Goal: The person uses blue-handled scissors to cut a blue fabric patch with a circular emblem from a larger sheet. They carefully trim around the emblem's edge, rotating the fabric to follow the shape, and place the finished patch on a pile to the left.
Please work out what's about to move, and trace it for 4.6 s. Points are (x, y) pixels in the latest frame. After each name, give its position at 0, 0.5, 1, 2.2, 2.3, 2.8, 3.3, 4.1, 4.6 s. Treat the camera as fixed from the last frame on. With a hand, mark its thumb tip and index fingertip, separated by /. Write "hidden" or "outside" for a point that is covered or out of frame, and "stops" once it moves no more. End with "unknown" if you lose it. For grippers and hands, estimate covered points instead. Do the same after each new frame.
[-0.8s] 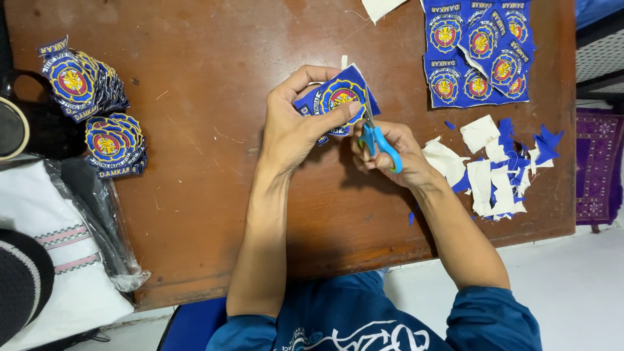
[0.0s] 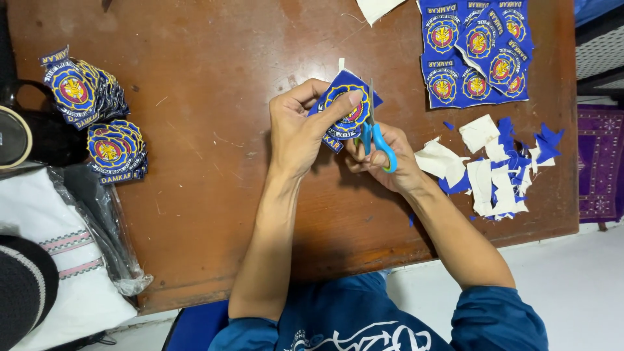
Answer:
blue-handled scissors: (372, 132) (372, 129) (373, 128) (366, 131) (366, 131) (363, 136) (362, 139) stops
blue fabric patch with circular emblem: (345, 108) (348, 106) (350, 105) (340, 112) (338, 112) (330, 117) (325, 119) (320, 122) (317, 123)
left hand: (361, 97)/(349, 95) (365, 93)/(354, 89) (364, 93)/(355, 87) (357, 100)/(346, 92) (355, 102)/(345, 93) (350, 107)/(338, 98) (344, 111)/(335, 102) (343, 119)/(332, 108) (341, 120)/(331, 109)
right hand: (371, 157)/(358, 154) (366, 154)/(357, 149) (364, 149)/(361, 147) (356, 157)/(358, 145) (355, 159)/(357, 146) (354, 165)/(360, 153) (355, 169)/(361, 155) (354, 173)/(369, 161) (348, 174)/(365, 163)

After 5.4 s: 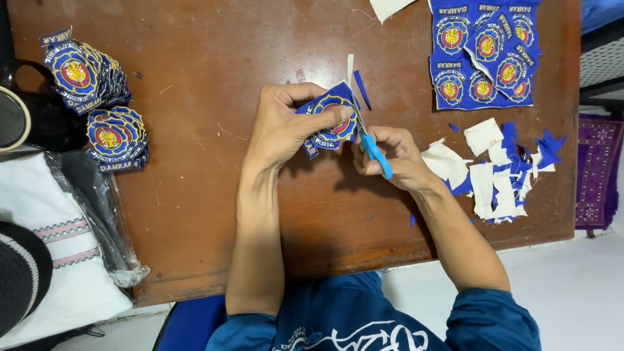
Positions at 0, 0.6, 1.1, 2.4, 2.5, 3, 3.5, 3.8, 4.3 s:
blue-handled scissors: (368, 140) (367, 138) (368, 139) (370, 135) (371, 135) (370, 135) (367, 135) (368, 135) (379, 125)
blue fabric patch with circular emblem: (331, 117) (334, 117) (336, 117) (345, 113) (346, 113) (347, 113) (347, 113) (346, 113) (332, 102)
left hand: (356, 116)/(347, 105) (355, 113)/(347, 105) (357, 114)/(350, 106) (368, 106)/(361, 100) (367, 106)/(361, 100) (369, 107)/(362, 100) (367, 108)/(360, 100) (368, 108)/(361, 101) (351, 101)/(341, 86)
right hand: (357, 169)/(364, 157) (360, 167)/(352, 142) (362, 168)/(357, 148) (362, 160)/(361, 156) (359, 158)/(360, 154) (360, 157)/(359, 151) (356, 154)/(355, 150) (355, 154)/(358, 151) (368, 147)/(367, 141)

